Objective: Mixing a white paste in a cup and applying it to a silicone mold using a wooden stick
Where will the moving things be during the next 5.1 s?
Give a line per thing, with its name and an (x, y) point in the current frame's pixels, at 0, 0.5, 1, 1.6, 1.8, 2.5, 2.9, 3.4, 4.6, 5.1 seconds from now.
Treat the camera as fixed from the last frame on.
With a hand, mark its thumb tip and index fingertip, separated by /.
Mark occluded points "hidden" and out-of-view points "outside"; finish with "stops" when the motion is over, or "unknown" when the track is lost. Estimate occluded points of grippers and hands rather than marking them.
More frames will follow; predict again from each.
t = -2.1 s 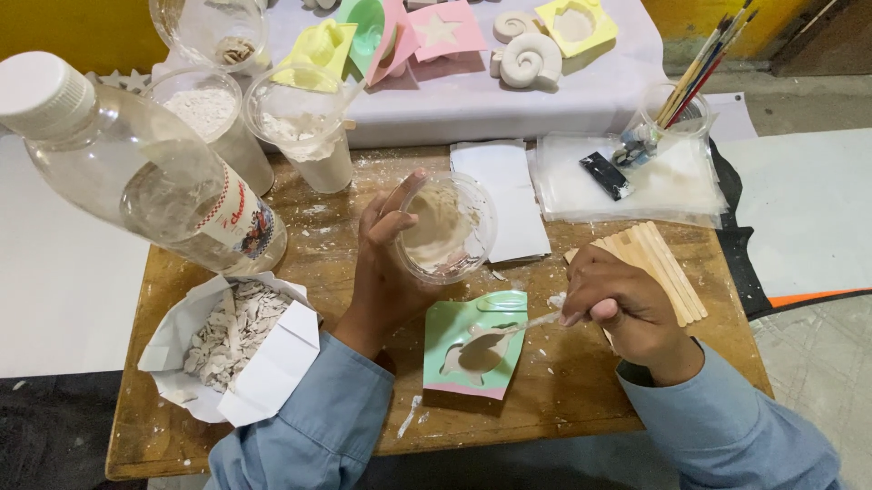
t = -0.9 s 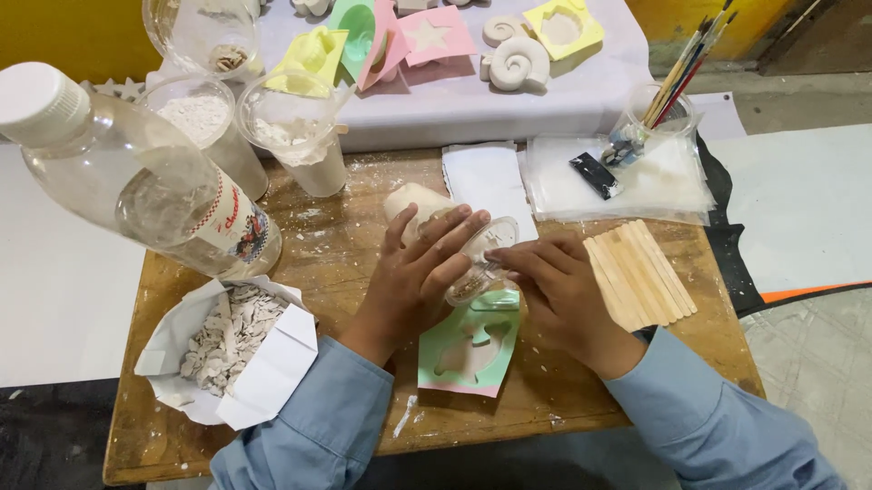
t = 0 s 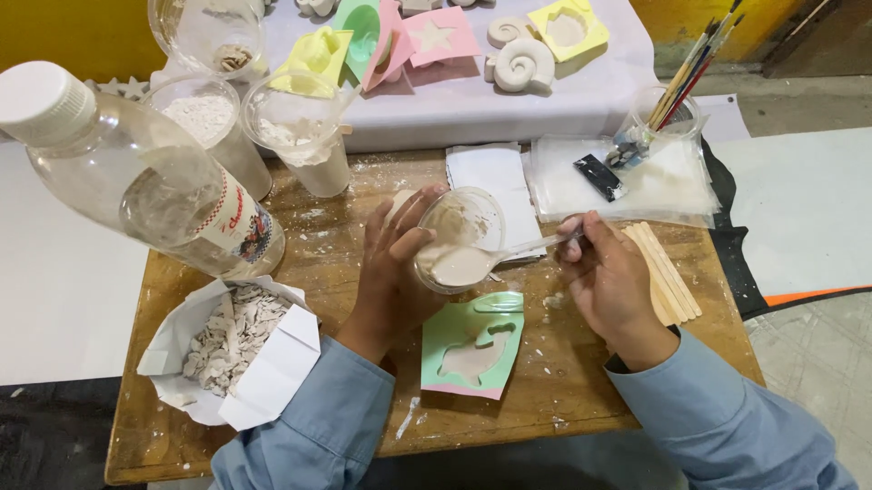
clear plastic cup of wet paste: (446, 237) (440, 228) (439, 228) (439, 234) (449, 240) (460, 244) (461, 246) (465, 244) (436, 227) (437, 228)
clear plastic spoon: (507, 253) (526, 299) (524, 332) (533, 322) (523, 255) (473, 270) (476, 266) (479, 256) (540, 309) (541, 321)
left hand: (472, 266)/(434, 241) (477, 273)/(417, 226) (476, 268)/(419, 224) (470, 263)/(422, 233) (475, 271)/(449, 252) (484, 276)/(455, 250) (481, 274)/(449, 250) (491, 271)/(463, 248) (475, 273)/(412, 222) (473, 269)/(412, 218)
right hand: (594, 217)/(566, 228) (616, 241)/(578, 272) (619, 327)/(568, 335) (657, 279)/(602, 302) (652, 244)/(607, 256) (478, 291)/(473, 278) (489, 280)/(486, 268) (537, 241)/(506, 246) (648, 268)/(584, 299) (637, 294)/(578, 315)

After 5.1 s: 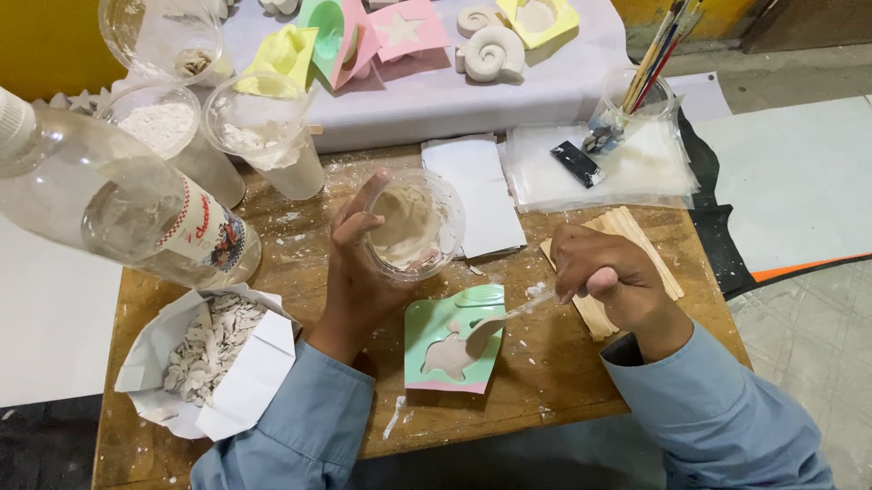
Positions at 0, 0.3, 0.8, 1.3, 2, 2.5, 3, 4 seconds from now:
clear plastic cup of wet paste: (410, 225) (430, 236) (442, 243) (447, 243) (425, 225) (407, 221) stops
clear plastic spoon: (518, 312) (512, 238) (453, 270) (461, 256) (477, 238) (511, 286) (506, 321) (493, 341)
left hand: (450, 264)/(383, 216) (465, 274)/(414, 237) (463, 271)/(434, 252) (469, 274)/(439, 253) (456, 259)/(402, 227) (450, 262)/(373, 214) (447, 256)/(373, 215) (432, 241)/(372, 202)
right hand: (609, 279)/(556, 303) (640, 216)/(590, 234) (467, 286)/(459, 281) (481, 266)/(473, 255) (562, 208)/(534, 212) (601, 218)/(559, 252) (587, 297)/(537, 319) (546, 347)/(507, 360)

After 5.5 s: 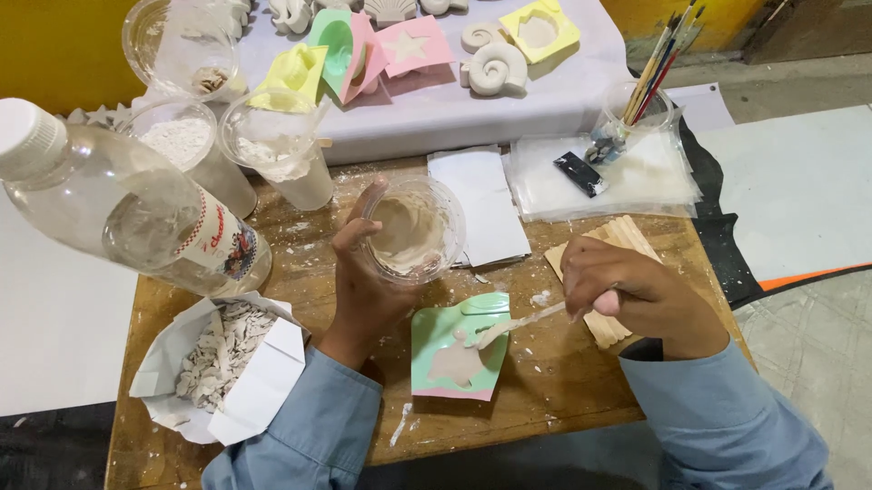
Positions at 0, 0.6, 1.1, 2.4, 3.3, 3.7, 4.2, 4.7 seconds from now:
clear plastic cup of wet paste: (411, 229) (447, 250) (447, 249) (423, 231) (419, 231) (422, 236) (450, 250) (453, 252)
clear plastic spoon: (531, 318) (474, 266) (446, 273) (506, 261) (534, 305) (545, 280) (458, 274) (456, 271)
left hand: (452, 266)/(380, 220) (470, 280)/(441, 260) (465, 271)/(441, 257) (451, 259)/(400, 236) (448, 260)/(392, 231) (457, 271)/(397, 236) (471, 276)/(448, 261) (470, 278)/(446, 261)
right hand: (598, 309)/(568, 325) (499, 284)/(483, 263) (461, 294)/(454, 273) (584, 208)/(551, 223) (611, 287)/(560, 303) (667, 239)/(603, 263) (475, 286)/(466, 274) (478, 283)/(464, 269)

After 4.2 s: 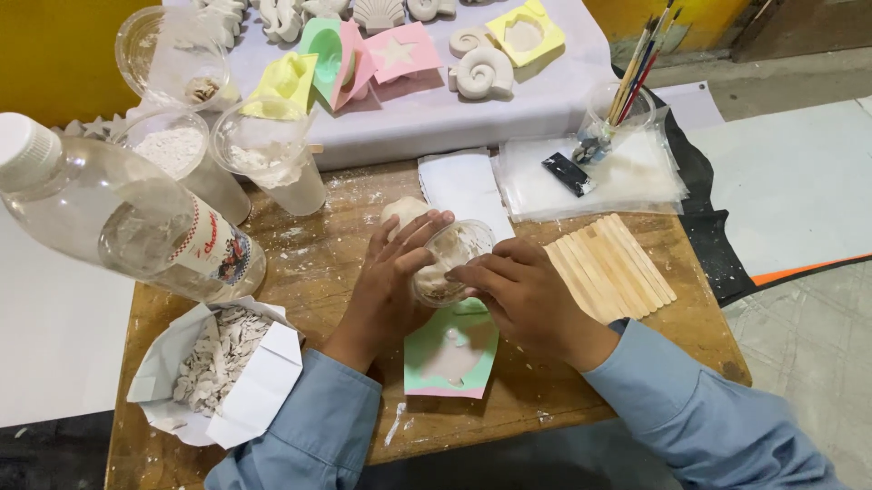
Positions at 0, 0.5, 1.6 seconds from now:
clear plastic cup of wet paste: (439, 252) (441, 253) (380, 219)
clear plastic spoon: (447, 275) (445, 272) (501, 305)
left hand: (461, 277)/(436, 262) (460, 279)/(434, 262) (412, 242)/(336, 214)
right hand: (464, 286)/(454, 274) (466, 283)/(453, 270) (595, 261)/(546, 286)

